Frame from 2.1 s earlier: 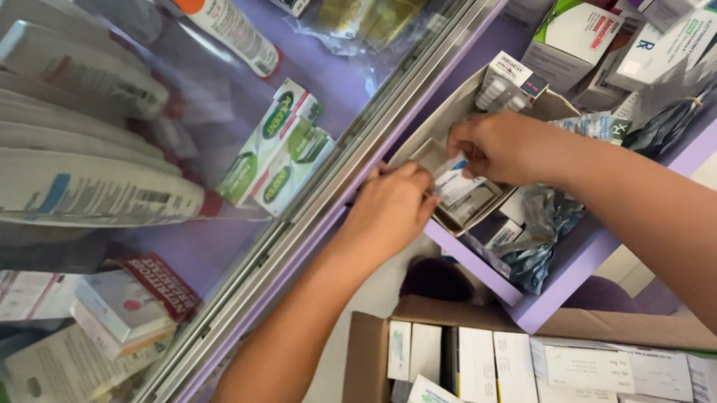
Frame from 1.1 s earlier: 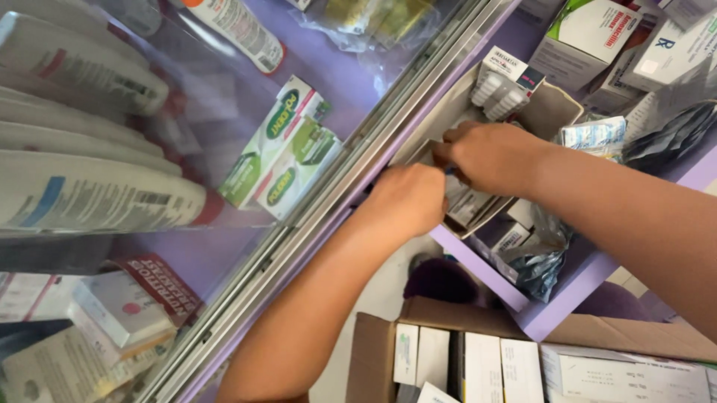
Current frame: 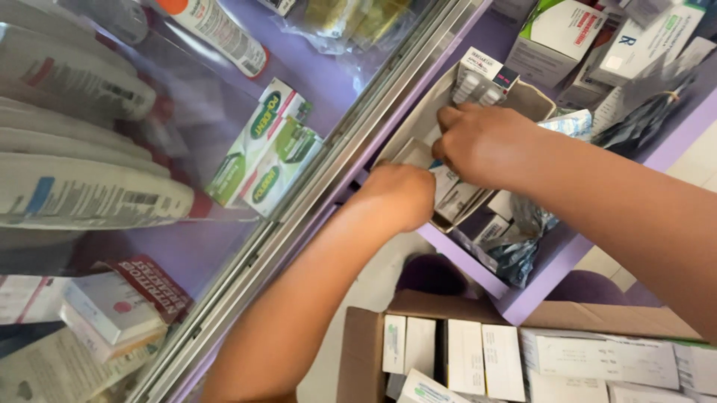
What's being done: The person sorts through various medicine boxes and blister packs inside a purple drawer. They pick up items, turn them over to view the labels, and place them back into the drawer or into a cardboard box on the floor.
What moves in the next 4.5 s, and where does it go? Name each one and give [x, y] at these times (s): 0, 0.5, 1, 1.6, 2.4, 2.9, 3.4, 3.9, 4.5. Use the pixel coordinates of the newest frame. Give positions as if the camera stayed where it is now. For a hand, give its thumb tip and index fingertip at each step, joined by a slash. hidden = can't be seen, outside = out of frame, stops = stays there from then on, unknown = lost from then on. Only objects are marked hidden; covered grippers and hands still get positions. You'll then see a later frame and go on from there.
rubber-banded bundle of blue-silver foil strips: [568, 124] [568, 124] [568, 124] [554, 154] [527, 130] [548, 137] [602, 149] [599, 140] [587, 142]
left hand: [416, 198]/[415, 198] [510, 249]/[512, 226] [562, 268]/[557, 237] [569, 219]/[558, 193] [553, 158]/[540, 112] [580, 168]/[588, 123] [644, 212]/[678, 147] [609, 175]/[606, 129] [652, 185]/[647, 118]
right hand: [455, 164]/[442, 161] [537, 208]/[514, 199] [588, 241]/[562, 218] [646, 197]/[642, 170] [594, 200]/[595, 184] [608, 203]/[599, 179] [663, 169]/[693, 149] [684, 160]/outside [666, 158]/[688, 143]

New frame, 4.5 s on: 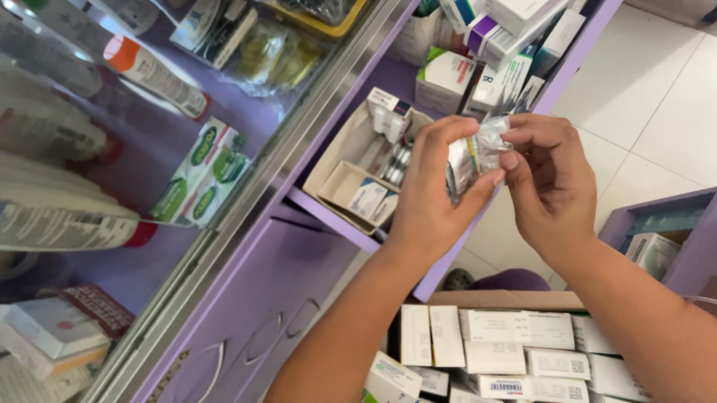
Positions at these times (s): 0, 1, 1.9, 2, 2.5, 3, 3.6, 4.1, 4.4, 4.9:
rubber-banded bundle of blue-silver foil strips: [475, 154] [483, 147] [486, 152] [485, 149] [486, 146] [490, 144] [489, 144] [484, 148] [487, 147] [481, 150]
left hand: [492, 175]/[471, 126] [483, 173]/[461, 169] [500, 178]/[468, 150] [490, 171]/[466, 148] [489, 166]/[466, 149] [489, 168]/[467, 153] [489, 168]/[466, 148] [485, 169]/[463, 147] [476, 165]/[466, 151] [482, 165]/[463, 139]
right hand: [507, 156]/[517, 144] [499, 180]/[511, 167] [493, 177]/[505, 157] [497, 176]/[507, 155] [519, 164]/[537, 142] [525, 160]/[536, 148] [520, 162]/[536, 144] [514, 163]/[512, 154] [522, 157]/[529, 141] [519, 161]/[516, 157]

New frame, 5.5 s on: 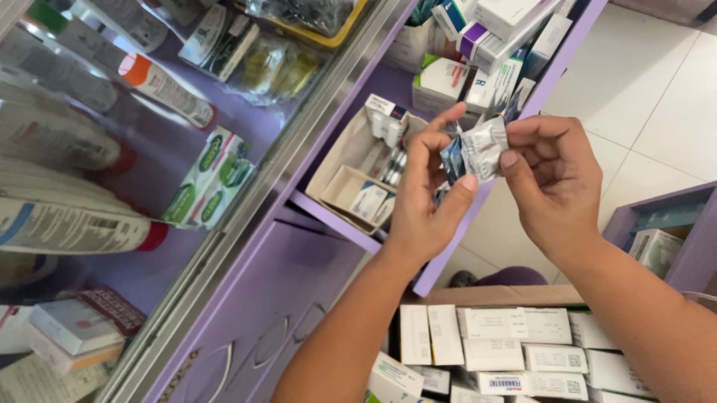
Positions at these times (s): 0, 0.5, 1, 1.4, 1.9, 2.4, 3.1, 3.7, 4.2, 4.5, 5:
rubber-banded bundle of blue-silver foil strips: [473, 152] [443, 152] [370, 153] [359, 163] [351, 172] [349, 169] [344, 190] [348, 193] [354, 195] stops
left hand: [473, 178]/[452, 149] [465, 168]/[436, 132] [375, 163]/[353, 138] [370, 169]/[345, 147] [358, 188]/[339, 162] [336, 187]/[337, 177] [352, 214]/[347, 222] [361, 217]/[351, 223] [366, 251]/[375, 226] [382, 254]/[386, 238] [391, 239]/[400, 230]
right hand: [505, 154]/[520, 131] [485, 171]/[483, 140] [430, 164]/[424, 123] [392, 174]/[379, 118] [368, 176]/[355, 157] [359, 178]/[340, 162] [365, 186]/[357, 189] [367, 188]/[353, 194] [392, 221]/[397, 212] [398, 264]/[396, 237] [416, 259]/[407, 240]

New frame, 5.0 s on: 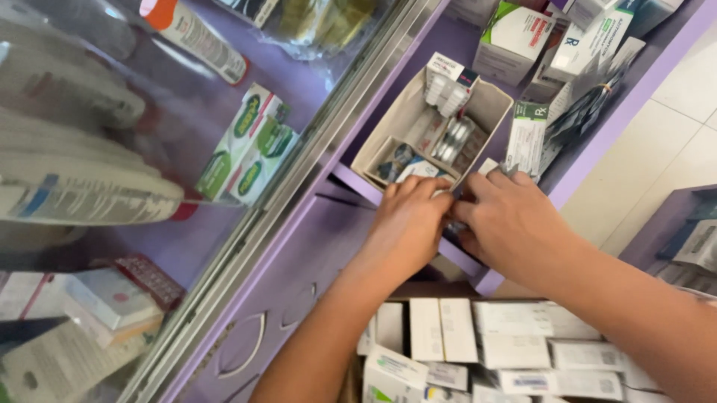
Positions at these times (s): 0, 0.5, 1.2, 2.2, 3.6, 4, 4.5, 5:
small silver foil strip with blue print: hidden [461, 223] [465, 211] [483, 178] [465, 158] [434, 157] [400, 156] [393, 156]
left hand: [437, 216]/[448, 205] [445, 213]/[452, 207] [460, 204]/[460, 193] [471, 193]/[470, 181] [441, 166]/[423, 154] [396, 178]/[398, 171] [399, 176]/[395, 169] [399, 188]/[395, 186]
right hand: [465, 239]/[456, 218] [477, 233]/[471, 216] [480, 221]/[478, 211] [516, 175]/[517, 171] [489, 166]/[496, 136] [456, 151]/[455, 136] [418, 162]/[414, 155] [405, 155]/[400, 149]

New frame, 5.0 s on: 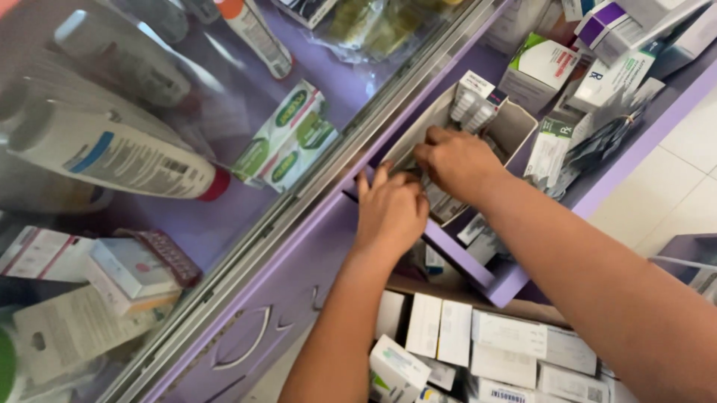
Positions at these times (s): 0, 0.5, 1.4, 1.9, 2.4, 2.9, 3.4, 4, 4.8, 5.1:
left hand: [420, 196]/[417, 195] [417, 188]/[410, 188] [419, 191]/[408, 195] [416, 194]/[408, 198] [456, 203]/[455, 197] [483, 203]/[482, 198] [496, 196]/[496, 187] [474, 134]/[470, 109] [465, 131]/[464, 106] [476, 131]/[470, 100]
right hand: [429, 166]/[425, 161] [427, 168]/[426, 166] [434, 175]/[415, 163] [446, 178]/[444, 177] [471, 166]/[456, 154] [572, 200]/[553, 190] [560, 203]/[547, 191] [510, 113]/[515, 86] [494, 122]/[507, 98] [502, 119]/[517, 97]

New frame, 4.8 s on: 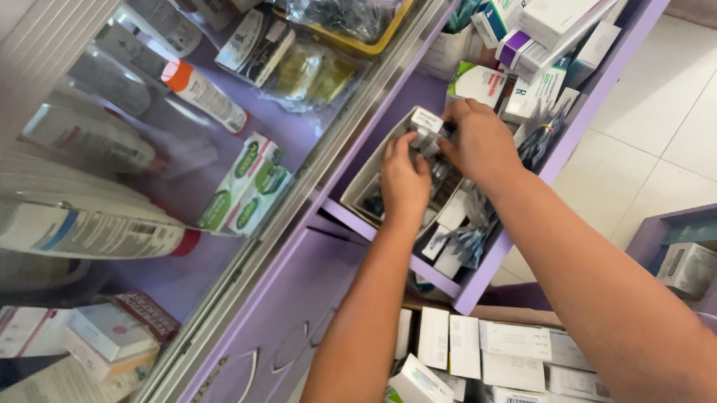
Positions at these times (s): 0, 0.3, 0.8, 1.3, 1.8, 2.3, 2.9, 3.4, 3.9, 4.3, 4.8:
white pill blister bundle with box-flap label: [427, 131] [433, 131] [495, 65] [492, 112] [486, 132] [477, 136] [477, 136] hidden hidden hidden hidden
rubber-banded silver blister packs with red print: [435, 176] [435, 176] [435, 176] [433, 174] [431, 172] [429, 170] [438, 183] [424, 146] [492, 88] [492, 131] [487, 158]
left hand: [419, 156]/[414, 134] [428, 155]/[416, 129] [441, 109]/[434, 84] [480, 114]/[476, 87] [471, 127]/[471, 117] [412, 162]/[418, 141] [416, 170]/[419, 166] [420, 151]/[421, 137] [469, 114]/[448, 60] [485, 145]/[455, 71] [478, 167]/[464, 126]
right hand: [443, 144]/[449, 122] [448, 142]/[457, 121] [513, 68]/[536, 50] [509, 112]/[520, 92] [500, 113]/[501, 102] [439, 161]/[443, 150] [447, 177]/[440, 156] [434, 165]/[440, 139] [521, 73]/[530, 61] [516, 118]/[515, 99] [510, 148]/[512, 124]

